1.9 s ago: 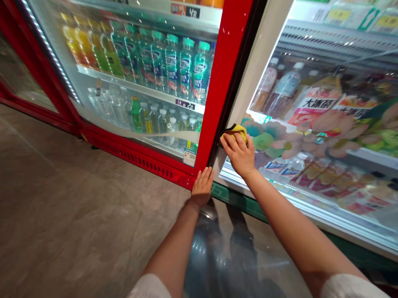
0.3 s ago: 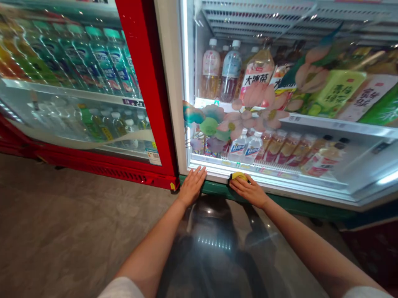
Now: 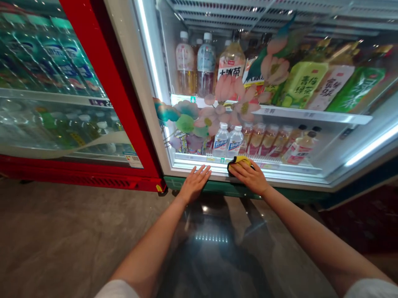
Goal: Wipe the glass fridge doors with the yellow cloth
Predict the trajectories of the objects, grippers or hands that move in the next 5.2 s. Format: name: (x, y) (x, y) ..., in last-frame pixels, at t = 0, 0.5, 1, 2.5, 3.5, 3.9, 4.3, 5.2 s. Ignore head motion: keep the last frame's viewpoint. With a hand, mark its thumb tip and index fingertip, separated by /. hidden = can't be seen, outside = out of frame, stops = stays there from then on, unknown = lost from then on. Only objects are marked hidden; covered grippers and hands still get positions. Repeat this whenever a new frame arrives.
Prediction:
yellow and gray cleaning cloth: (239, 163) (252, 173) (261, 175) (308, 181) (344, 168) (342, 169) (347, 167) (345, 160)
left hand: (198, 182)/(211, 172) (208, 182)/(222, 172) (219, 185)/(233, 177) (262, 189)/(274, 185) (296, 179)/(316, 175) (297, 180)/(319, 176) (296, 178)/(316, 173) (286, 177)/(306, 171)
right hand: (238, 176)/(227, 173) (250, 182)/(240, 180) (260, 182)/(250, 178) (303, 181)/(313, 174) (337, 167)/(355, 170) (338, 168)/(353, 169) (338, 164)/(357, 166) (327, 163)/(352, 155)

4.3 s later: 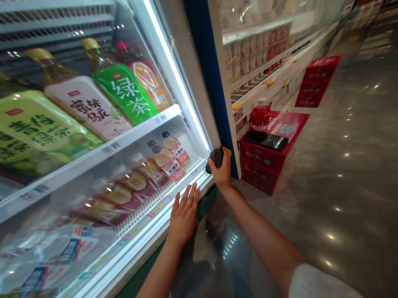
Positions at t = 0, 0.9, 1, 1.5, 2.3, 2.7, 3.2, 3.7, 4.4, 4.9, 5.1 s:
yellow and gray cleaning cloth: (217, 157) (206, 160) (202, 163) (194, 173) (191, 164) (187, 183) (179, 185) (168, 190) (105, 225) (113, 243) (132, 255)
left hand: (193, 207)/(200, 189) (184, 219)/(190, 199) (183, 219)/(189, 198) (174, 219)/(177, 200) (155, 239)/(152, 221) (151, 244)/(147, 226) (134, 261)/(129, 244) (127, 273)/(118, 258) (110, 295)/(86, 292) outside outside
right hand: (210, 161)/(221, 150) (200, 172)/(204, 153) (195, 179)/(197, 161) (191, 188)/(188, 173) (190, 184)/(177, 172) (184, 199)/(171, 193) (176, 203)/(160, 196) (166, 213)/(149, 206) (116, 251)/(86, 258) (121, 263)/(88, 264) (139, 272)/(111, 278)

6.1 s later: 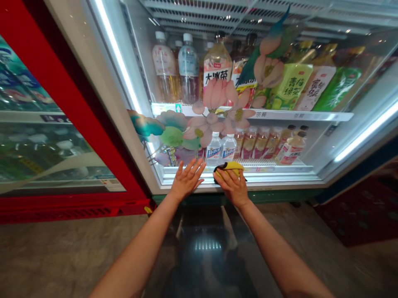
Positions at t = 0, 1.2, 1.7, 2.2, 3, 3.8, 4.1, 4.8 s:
yellow and gray cleaning cloth: (229, 169) (179, 152) (168, 166) (150, 167) (133, 145) (144, 149) (165, 153) (193, 164)
left hand: (204, 178)/(206, 164) (159, 180)/(155, 167) (142, 184)/(143, 171) (123, 185)/(124, 169) (116, 178)/(110, 159) (119, 182)/(111, 164) (130, 181)/(126, 164) (164, 170)/(162, 156)
right hand: (223, 179)/(213, 171) (175, 171)/(164, 165) (161, 183)/(152, 178) (146, 185)/(132, 179) (133, 163)/(115, 158) (135, 174)/(127, 170) (159, 174)/(146, 170) (192, 177)/(180, 173)

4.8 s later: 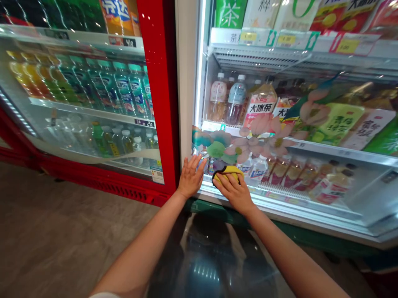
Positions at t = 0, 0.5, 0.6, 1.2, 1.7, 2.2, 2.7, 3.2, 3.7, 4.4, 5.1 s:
yellow and gray cleaning cloth: (228, 172) (245, 174) (259, 164) (283, 178) (298, 184) (308, 187) (311, 183) (337, 185) (370, 196) (393, 202) outside
left hand: (202, 172)/(207, 160) (219, 173)/(229, 164) (223, 174)/(234, 165) (242, 178)/(256, 169) (248, 182)/(265, 175) (262, 186)/(282, 181) (272, 189)/(295, 184) (279, 192)/(304, 189) (305, 197)/(335, 196) (332, 203)/(366, 203) (349, 206)/(391, 207)
right hand: (224, 184)/(215, 177) (242, 186)/(232, 179) (251, 181)/(242, 172) (273, 189)/(263, 181) (290, 193)/(279, 185) (301, 195)/(292, 184) (307, 193)/(298, 182) (327, 197)/(323, 184) (351, 201)/(365, 189) (381, 200)/outside outside

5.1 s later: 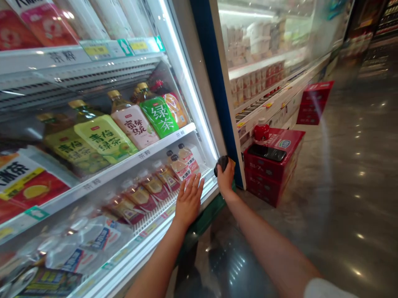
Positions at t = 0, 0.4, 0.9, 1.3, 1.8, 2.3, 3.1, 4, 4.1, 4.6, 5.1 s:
yellow and gray cleaning cloth: (223, 165) (222, 157) (216, 158) (206, 156) (201, 161) (195, 160) (156, 166) (127, 188) (110, 203) (77, 274) (73, 252)
left hand: (197, 196)/(205, 179) (200, 190)/(207, 173) (194, 191)/(200, 172) (185, 189)/(187, 172) (175, 196)/(174, 177) (160, 212)/(149, 196) (125, 236)/(98, 226) (83, 283)/(44, 276) (81, 285)/(45, 275) (74, 291)/(48, 275) outside/(44, 279)
right hand: (219, 162)/(225, 152) (218, 157)/(226, 148) (212, 161)/(212, 146) (205, 167)/(200, 150) (201, 169)/(192, 156) (197, 172)/(184, 157) (157, 189)/(144, 169) (128, 212)/(108, 193) (113, 227)/(85, 209) (103, 247)/(73, 241) (67, 219)/(63, 216)

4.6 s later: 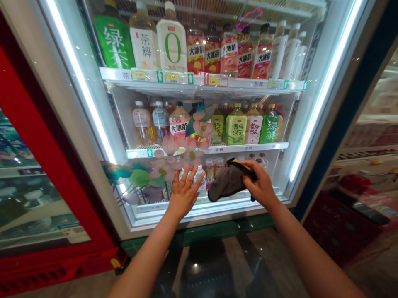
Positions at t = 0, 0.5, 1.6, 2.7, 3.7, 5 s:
yellow and gray cleaning cloth: (230, 180) (226, 169) (239, 160) (214, 161) (178, 171) (110, 179)
left hand: (198, 191)/(204, 173) (194, 190)/(204, 174) (193, 189)/(193, 171) (175, 188)/(165, 172) (144, 189)/(130, 176) (96, 202)/(85, 185)
right hand: (246, 175)/(237, 164) (234, 152)/(231, 150) (224, 168)/(229, 153) (202, 173)/(200, 159) (171, 185)/(158, 176) (109, 191)/(86, 191)

